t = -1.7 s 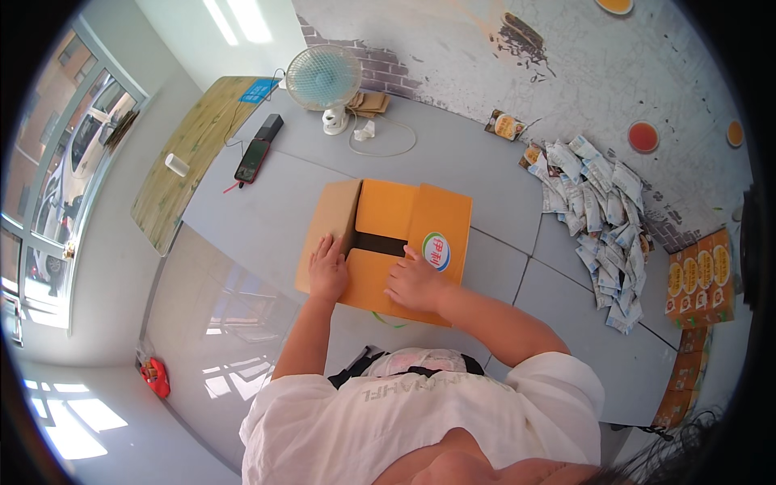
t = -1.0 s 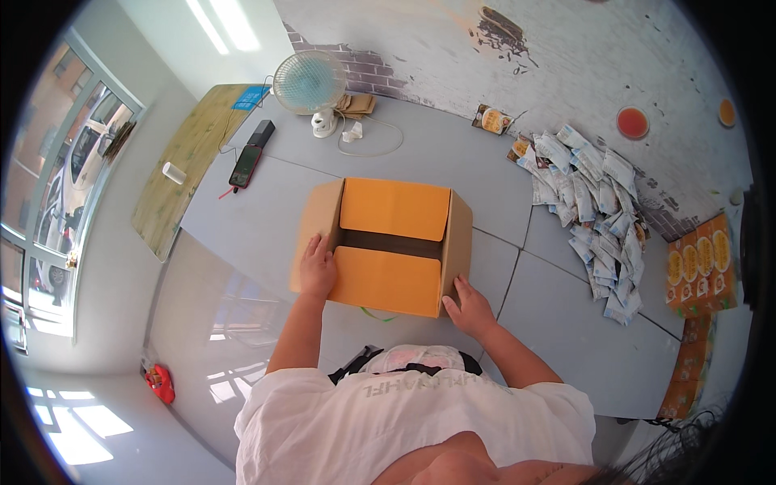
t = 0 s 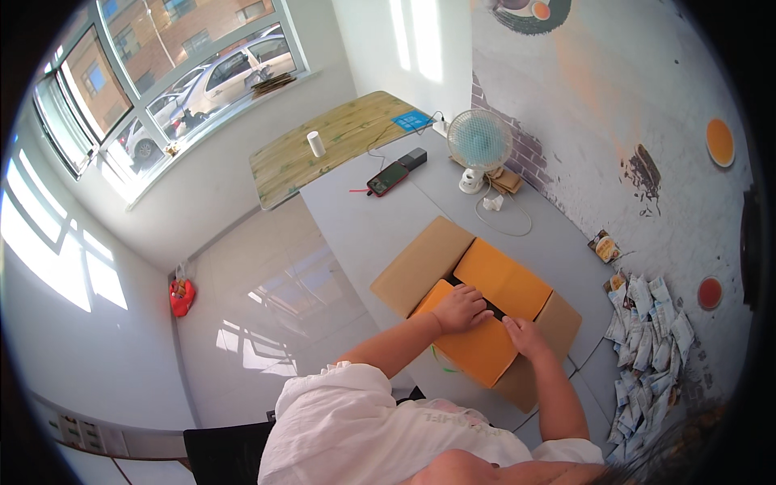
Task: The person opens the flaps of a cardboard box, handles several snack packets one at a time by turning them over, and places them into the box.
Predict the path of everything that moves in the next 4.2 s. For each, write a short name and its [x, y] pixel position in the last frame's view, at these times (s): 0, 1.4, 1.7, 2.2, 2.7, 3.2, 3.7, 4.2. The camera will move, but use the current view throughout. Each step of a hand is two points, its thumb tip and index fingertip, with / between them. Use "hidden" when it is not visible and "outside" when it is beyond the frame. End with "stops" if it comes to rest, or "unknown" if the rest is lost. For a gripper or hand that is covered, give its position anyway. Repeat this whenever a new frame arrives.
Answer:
orange cardboard box: [481, 309] [459, 310] [465, 305] [463, 307] [468, 293] [464, 286] stops
brown and white snack packet: hidden hidden hidden hidden hidden hidden [664, 308] [650, 291]
left hand: [486, 315]/[477, 312] [466, 380]/[461, 364] [464, 382]/[461, 366] [462, 378]/[462, 359] [442, 359]/[448, 339] [500, 347]/[515, 338] [575, 294]/[576, 286] [582, 247]/[573, 235]
right hand: [506, 319]/[507, 327] [494, 319]/[500, 297] [515, 286]/[524, 263] [506, 286]/[519, 265] [546, 312]/[560, 297] [630, 359]/[645, 352] [645, 314]/[662, 306] [647, 300]/[659, 295]

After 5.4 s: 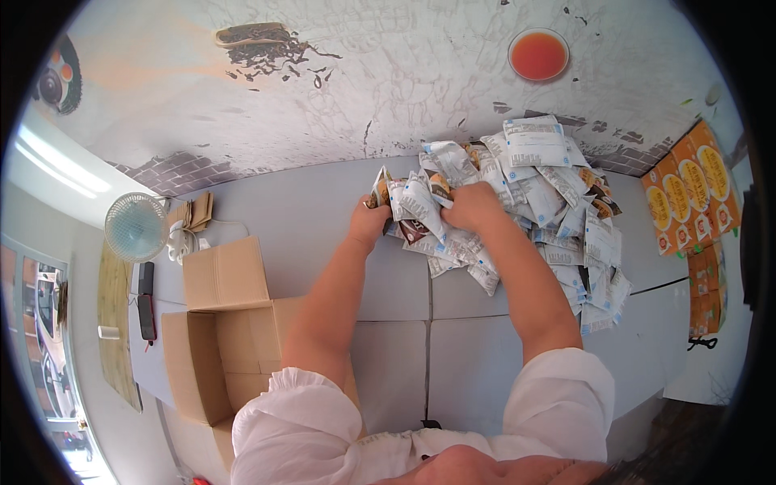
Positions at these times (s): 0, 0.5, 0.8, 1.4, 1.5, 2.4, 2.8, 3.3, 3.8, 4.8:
orange cardboard box: [246, 346] [246, 346] [246, 346] [246, 346] [246, 346] [246, 346] [245, 358] [227, 375] stops
brown and white snack packet: [380, 190] [403, 280] [394, 366] [406, 449] [405, 448] [404, 470] [390, 448] [364, 434] [358, 452] [357, 452]
brown and white snack packet: [438, 187] [473, 274] [472, 327] [483, 404] [481, 407] [482, 417] stops
bunch of snack packets: [416, 212] [440, 290] [445, 338] stops
left hand: [389, 208]/[385, 200] [411, 298]/[406, 288] [403, 366]/[397, 349] [398, 442]/[403, 423] [397, 443]/[403, 423] [328, 455]/[308, 438] [292, 429]/[288, 410] [301, 455]/[290, 445] [355, 418]/[363, 403] [355, 413]/[364, 402]
right hand: [447, 211]/[458, 208] [472, 297]/[479, 275] [484, 344]/[485, 312] [489, 421]/[501, 397] [486, 425]/[500, 403] [432, 439]/[421, 429] [412, 418]/[407, 409] [379, 402]/[371, 389] [380, 423]/[378, 410] [366, 432]/[369, 416]

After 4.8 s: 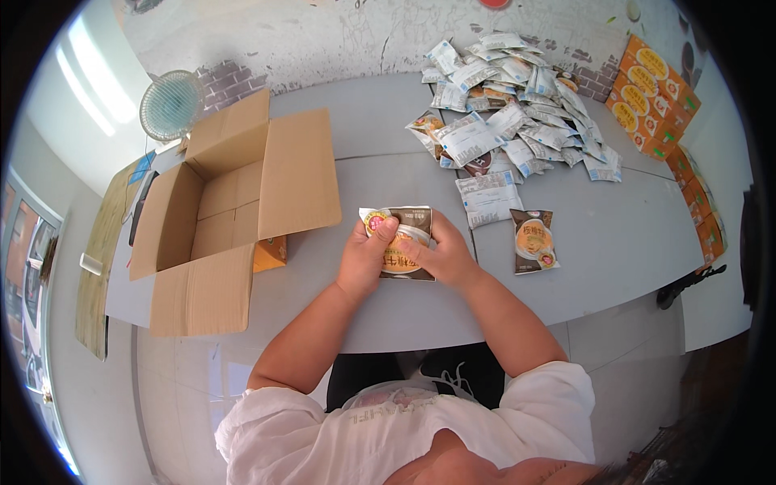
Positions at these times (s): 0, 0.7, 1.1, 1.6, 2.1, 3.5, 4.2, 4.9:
brown and white snack packet: [398, 242] [405, 254] [405, 257] [407, 249] [405, 240] [385, 239] [401, 236] [409, 231]
left hand: [388, 217]/[396, 218] [387, 218]/[400, 234] [387, 221]/[399, 238] [389, 222]/[398, 231] [381, 222]/[392, 222] [346, 207]/[368, 212] [386, 219]/[387, 218] [375, 198]/[388, 211]
right hand: [403, 239]/[404, 227] [422, 218]/[418, 240] [400, 247]/[409, 249] [420, 225]/[413, 255] [393, 262]/[390, 244] [393, 262]/[388, 255] [420, 224]/[415, 222] [418, 222]/[414, 224]

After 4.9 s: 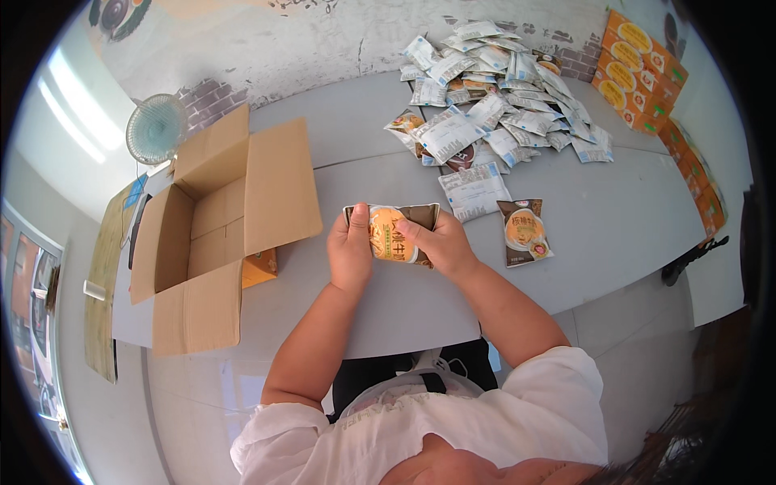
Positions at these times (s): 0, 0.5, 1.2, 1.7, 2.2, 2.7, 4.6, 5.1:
brown and white snack packet: [393, 233] [397, 237] [389, 229] [391, 229] [420, 224] [405, 239] [403, 244] [391, 216]
left hand: [356, 204]/[371, 214] [364, 210]/[380, 224] [346, 204]/[365, 211] [347, 205]/[370, 210] [382, 233]/[404, 222] [397, 227]/[407, 228] [405, 243]/[414, 232] [396, 221]/[398, 209]
right hand: [401, 224]/[398, 226] [407, 217]/[412, 232] [404, 217]/[401, 226] [419, 199]/[407, 223] [434, 198]/[426, 196] [407, 214]/[404, 221] [425, 215]/[429, 230] [414, 212]/[427, 198]

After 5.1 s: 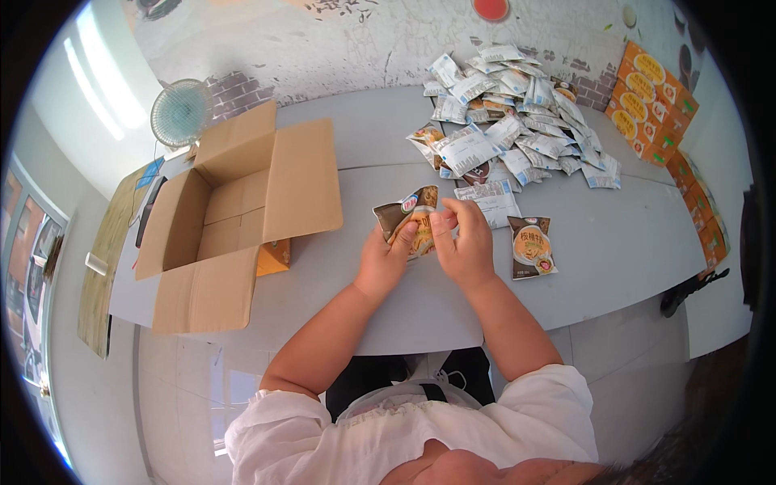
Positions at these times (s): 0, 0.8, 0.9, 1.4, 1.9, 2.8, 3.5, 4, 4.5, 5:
brown and white snack packet: [409, 221] [428, 235] [422, 227] [427, 234] [414, 232] [432, 227] [426, 229] stops
left hand: [413, 226]/[415, 216] [433, 236]/[431, 228] [427, 229]/[428, 221] [425, 232]/[432, 226] [402, 216]/[405, 219] [433, 247]/[431, 226] [429, 239]/[432, 224] stops
right hand: [432, 219]/[444, 208] [459, 200]/[445, 208] [451, 202]/[438, 208] [454, 207]/[432, 219] [416, 224]/[417, 224] [432, 215]/[428, 205] [428, 214]/[420, 210] [432, 207]/[423, 206] [428, 213]/[420, 214] [436, 202]/[421, 208]

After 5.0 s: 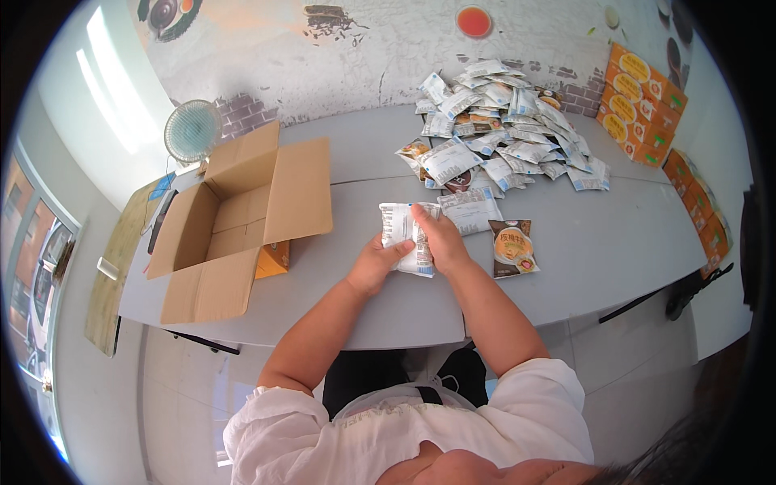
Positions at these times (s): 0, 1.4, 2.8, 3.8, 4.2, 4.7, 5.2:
orange cardboard box: [239, 221] [239, 221] [239, 221] [251, 214] [250, 215] [273, 227] [273, 227]
brown and white snack packet: [407, 238] [244, 187] [256, 237] hidden hidden hidden hidden
left hand: [410, 243]/[413, 231] [240, 196]/[229, 188] [267, 220]/[266, 229] [288, 214]/[276, 227] [271, 222]/[258, 224] outside outside
right hand: [416, 207]/[405, 214] [406, 209]/[394, 222] [389, 227]/[387, 239] [385, 236]/[387, 247] [381, 236]/[382, 246] [384, 237]/[387, 247] [403, 197]/[414, 189]

